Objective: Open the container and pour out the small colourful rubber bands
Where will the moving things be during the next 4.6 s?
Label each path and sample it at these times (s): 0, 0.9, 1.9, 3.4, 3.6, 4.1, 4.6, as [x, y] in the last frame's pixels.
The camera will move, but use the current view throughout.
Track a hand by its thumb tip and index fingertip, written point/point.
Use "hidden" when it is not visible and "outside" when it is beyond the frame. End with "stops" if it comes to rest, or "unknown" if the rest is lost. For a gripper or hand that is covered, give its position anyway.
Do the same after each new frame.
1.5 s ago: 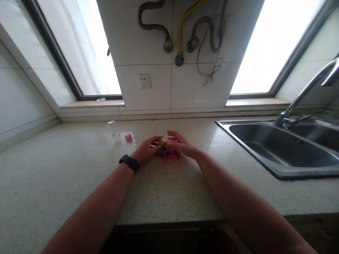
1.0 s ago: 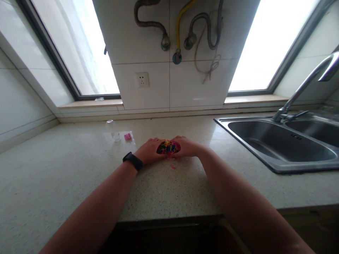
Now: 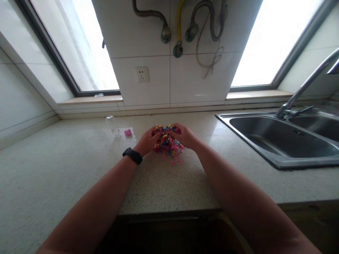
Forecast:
left hand: [163, 132]/[163, 130] [167, 148]/[166, 140] [162, 132]/[161, 132] [163, 148]/[162, 142] [162, 142]/[163, 136] [157, 135]/[160, 131] [163, 143]/[161, 142]
right hand: [169, 132]/[169, 130] [172, 152]/[169, 142] [170, 131]/[169, 131] [166, 147]/[165, 140] [166, 141]/[167, 135] [167, 132]/[165, 129] [165, 144]/[163, 138]

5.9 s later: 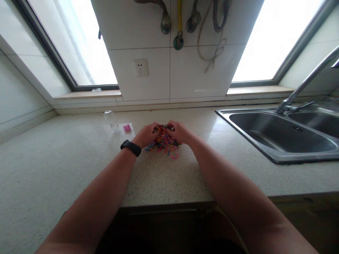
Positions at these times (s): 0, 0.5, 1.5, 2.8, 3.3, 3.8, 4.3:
left hand: [163, 131]/[164, 128] [157, 125]/[160, 121] unknown
right hand: [166, 130]/[166, 129] [173, 121]/[169, 120] [159, 119]/[155, 122] [159, 120]/[156, 120] [164, 133]/[160, 133] [168, 141]/[167, 136] [167, 128]/[167, 128]

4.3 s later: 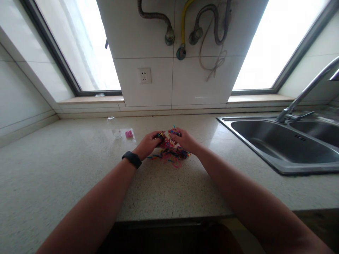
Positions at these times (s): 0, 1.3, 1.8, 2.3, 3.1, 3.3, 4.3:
left hand: [163, 140]/[166, 134] [167, 140]/[164, 137] [166, 144]/[167, 137] [166, 151]/[170, 140] [167, 146]/[169, 140] [167, 143]/[168, 137] [169, 138]/[171, 138]
right hand: [170, 135]/[170, 135] [166, 144]/[165, 138] [169, 138]/[168, 138] [172, 146]/[170, 141] [172, 145]/[172, 140] [171, 140]/[171, 137] [170, 138]/[167, 135]

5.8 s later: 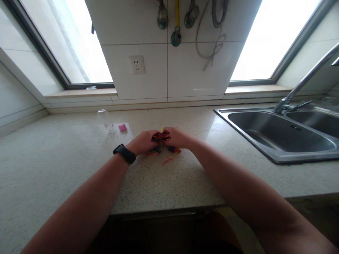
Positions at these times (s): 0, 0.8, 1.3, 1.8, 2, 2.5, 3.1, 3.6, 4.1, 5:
left hand: [160, 143]/[163, 138] [159, 132]/[161, 126] [157, 136]/[161, 129] [155, 148]/[160, 130] [155, 150]/[159, 125] [151, 156]/[157, 124] [157, 145]/[157, 138] [155, 132]/[156, 129] [151, 134]/[153, 127] [154, 156]/[150, 130]
right hand: [164, 143]/[164, 138] [164, 128]/[162, 125] [165, 131]/[161, 129] [177, 151]/[171, 133] [177, 153]/[172, 135] [166, 148]/[162, 130] [159, 150]/[157, 134] [161, 132]/[159, 126] [161, 135]/[158, 126] [169, 157]/[164, 128]

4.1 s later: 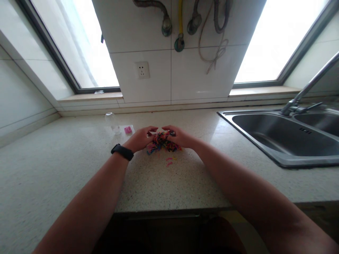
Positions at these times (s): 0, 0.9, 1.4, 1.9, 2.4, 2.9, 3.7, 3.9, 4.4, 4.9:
left hand: [155, 136]/[158, 129] [159, 157]/[154, 132] [162, 154]/[159, 128] unknown
right hand: [165, 137]/[162, 128] [173, 159]/[168, 130] [165, 153]/[164, 128] [161, 133]/[158, 130] [170, 132]/[165, 130] [175, 160]/[171, 134] [176, 163]/[171, 131] [173, 166]/[169, 135] [170, 158]/[169, 131] [171, 158]/[172, 133]

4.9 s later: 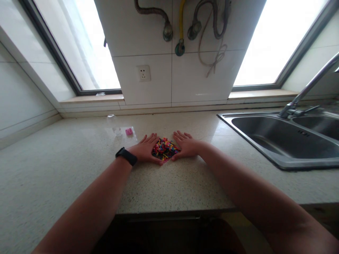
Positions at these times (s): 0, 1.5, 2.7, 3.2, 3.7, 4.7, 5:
pile of small colourful rubber bands: [165, 149] [171, 151] [169, 149] [165, 146] [155, 138] [115, 137] [115, 136]
left hand: [162, 165]/[160, 137] [178, 162]/[180, 151] [174, 152]/[172, 150] [170, 148]/[167, 148] [161, 133]/[157, 139] [121, 132]/[119, 139] [119, 130]/[118, 135]
right hand: [172, 160]/[173, 135] [173, 134]/[171, 134] stops

